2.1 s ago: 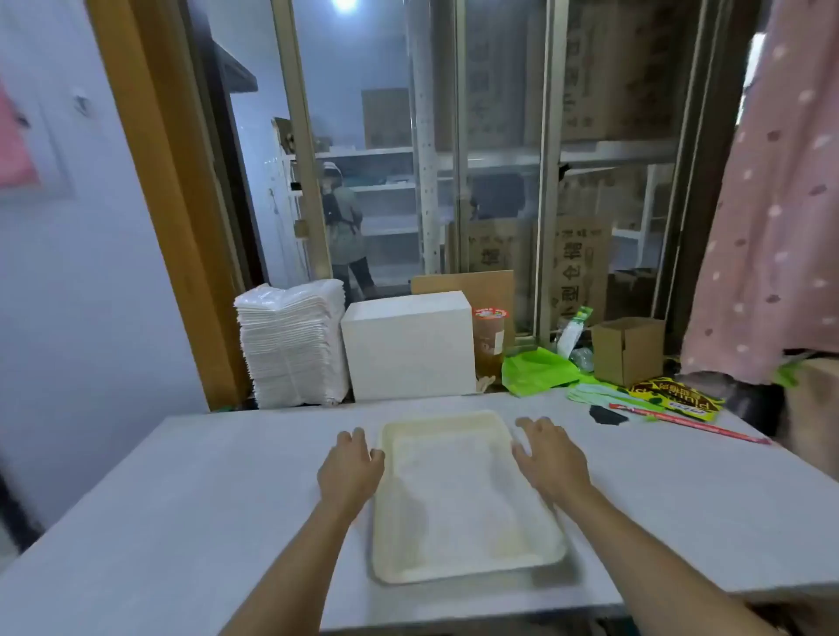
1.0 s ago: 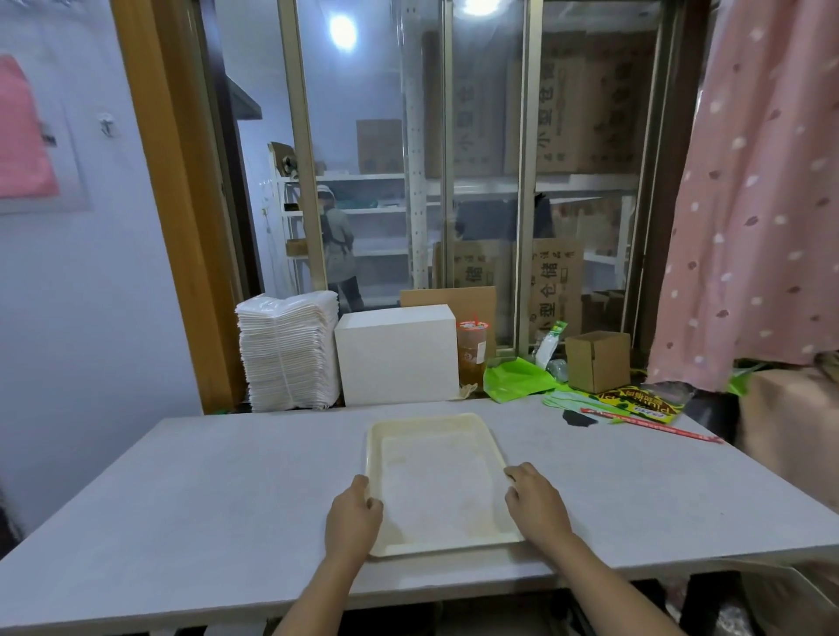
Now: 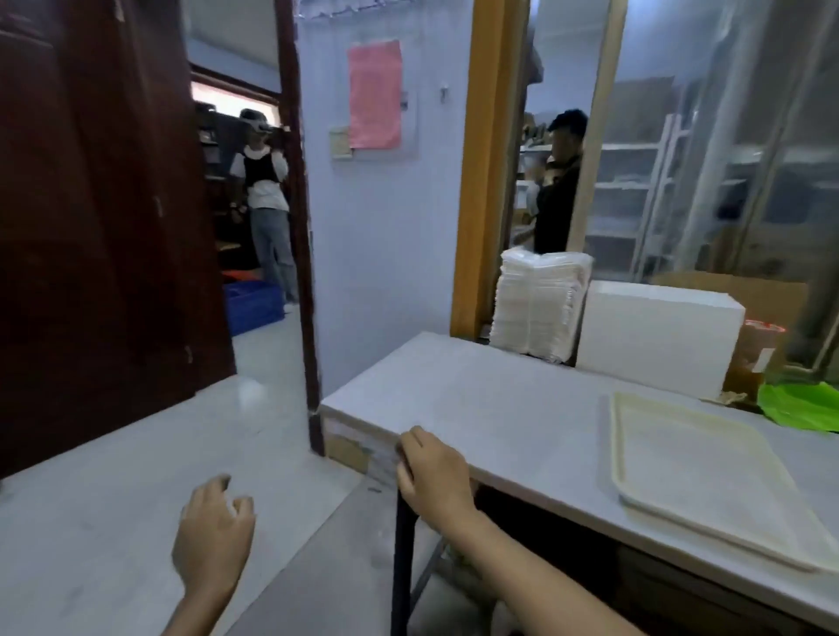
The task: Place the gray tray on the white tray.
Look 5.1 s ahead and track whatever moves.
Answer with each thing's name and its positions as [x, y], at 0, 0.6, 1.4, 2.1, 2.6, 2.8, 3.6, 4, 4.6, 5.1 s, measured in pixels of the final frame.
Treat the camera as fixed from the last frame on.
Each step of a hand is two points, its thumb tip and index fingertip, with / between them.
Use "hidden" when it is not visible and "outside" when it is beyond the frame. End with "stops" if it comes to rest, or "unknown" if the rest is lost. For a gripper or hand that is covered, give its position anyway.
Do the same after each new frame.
gray plastic tray: hidden outside outside [290, 519] [583, 339] [720, 363] [722, 456] [715, 463] [724, 456] [722, 458]

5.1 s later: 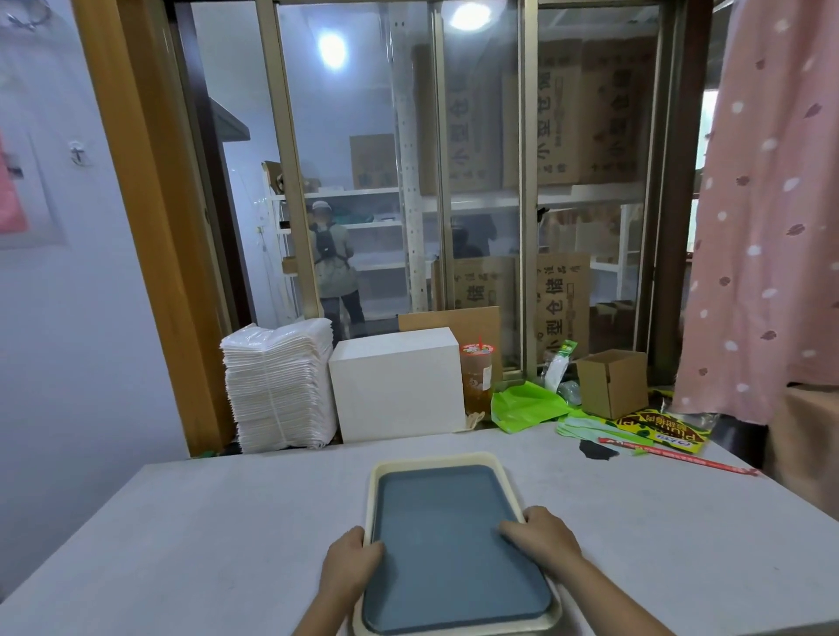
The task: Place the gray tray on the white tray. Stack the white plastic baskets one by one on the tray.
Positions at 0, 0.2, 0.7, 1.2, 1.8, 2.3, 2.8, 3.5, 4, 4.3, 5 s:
left hand: [380, 541]/[364, 552] [375, 542]/[364, 555] [388, 545]/[376, 551] [380, 537]/[368, 554] [380, 548]/[364, 562] [377, 544]/[364, 562] [379, 537]/[364, 564] outside unknown
right hand: [503, 522]/[524, 534] [508, 518]/[528, 536] [508, 517]/[532, 537] [512, 524]/[524, 536] [514, 533]/[527, 546] [512, 527]/[531, 543] [510, 520]/[531, 542] [260, 572]/[271, 550] outside outside outside

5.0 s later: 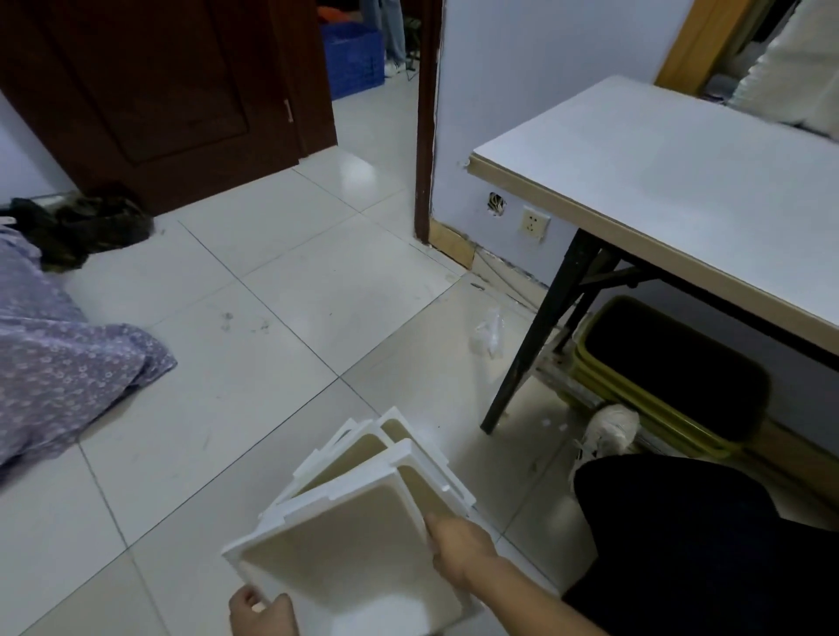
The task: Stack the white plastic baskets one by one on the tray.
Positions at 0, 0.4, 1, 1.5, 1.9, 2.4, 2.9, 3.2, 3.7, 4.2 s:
white plastic basket: [343, 557] [348, 503] [546, 123] outside outside outside outside outside outside outside
left hand: [289, 594]/[268, 586] [267, 514]/[227, 501] [392, 1]/outside outside outside outside outside outside outside outside
right hand: [445, 547]/[432, 525] [446, 489]/[435, 438] [744, 91]/[719, 64] outside outside outside outside outside unknown

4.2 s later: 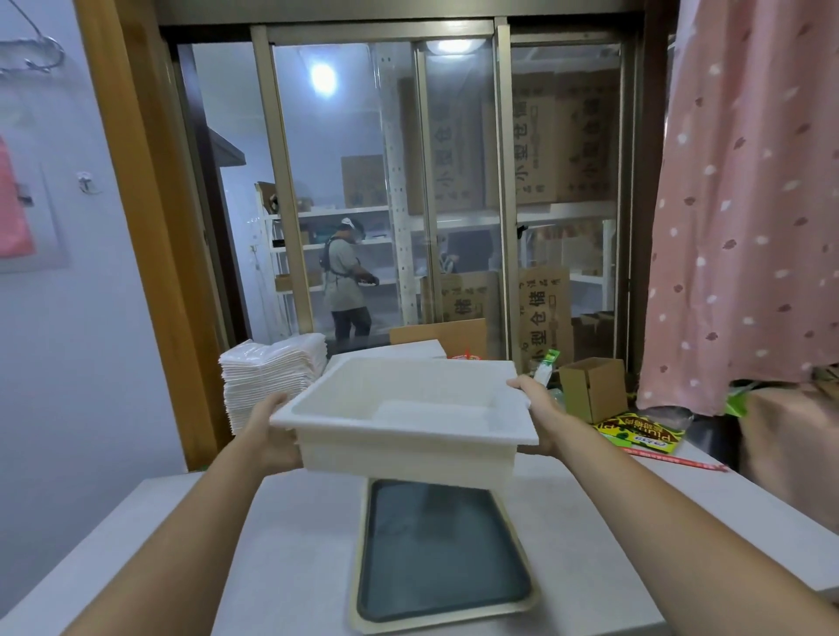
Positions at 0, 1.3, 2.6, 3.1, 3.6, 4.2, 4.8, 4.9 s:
white plastic basket: [409, 413] [425, 452] [436, 515] [437, 510] [415, 521] stops
left hand: [299, 394]/[315, 408] [350, 425]/[352, 447] [362, 487]/[366, 520] [361, 485]/[366, 513] [320, 465]/[334, 494] outside unknown
right hand: [508, 387]/[498, 403] [500, 418]/[492, 432] [502, 470]/[498, 483] [500, 467]/[496, 476] [517, 423]/[525, 449] [84, 588]/[115, 602] outside outside

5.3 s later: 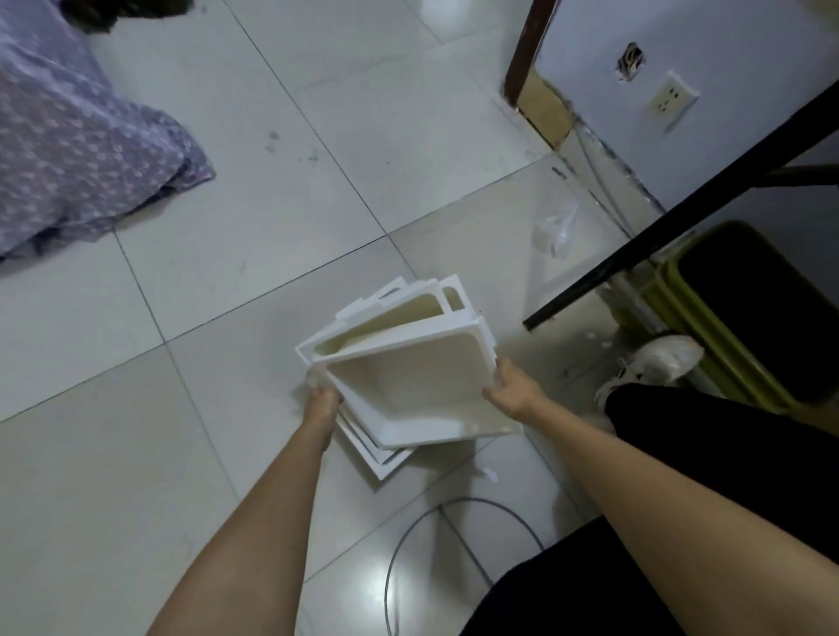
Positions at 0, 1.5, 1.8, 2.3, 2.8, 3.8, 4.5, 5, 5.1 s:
white plastic basket: [413, 383] outside hidden hidden hidden hidden hidden hidden hidden
left hand: [340, 398]/[339, 390] outside unknown
right hand: [484, 388]/[495, 366] outside unknown

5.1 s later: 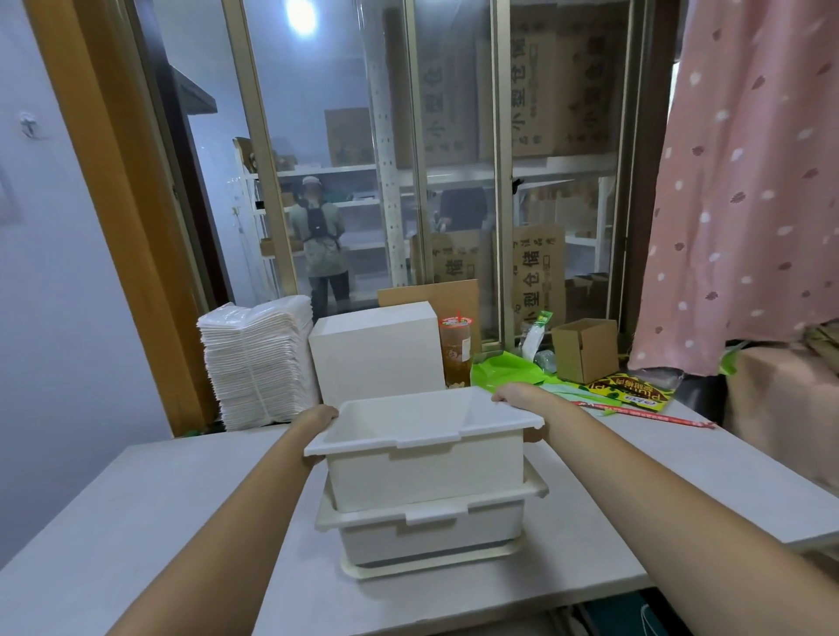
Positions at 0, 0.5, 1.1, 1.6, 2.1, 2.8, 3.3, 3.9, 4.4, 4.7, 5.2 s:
white plastic basket: [423, 442] [422, 445] [424, 461] [425, 463] [425, 461] [430, 467] hidden hidden hidden hidden hidden
left hand: [336, 418]/[336, 425] [333, 419]/[326, 426] [338, 430]/[335, 451] [336, 433]/[336, 447] [336, 429]/[330, 447] outside unknown
right hand: [497, 401]/[503, 410] [493, 404]/[503, 412] [492, 416]/[500, 438] [492, 420]/[504, 427] [494, 420]/[506, 438] [185, 441]/[216, 424] outside outside outside outside outside

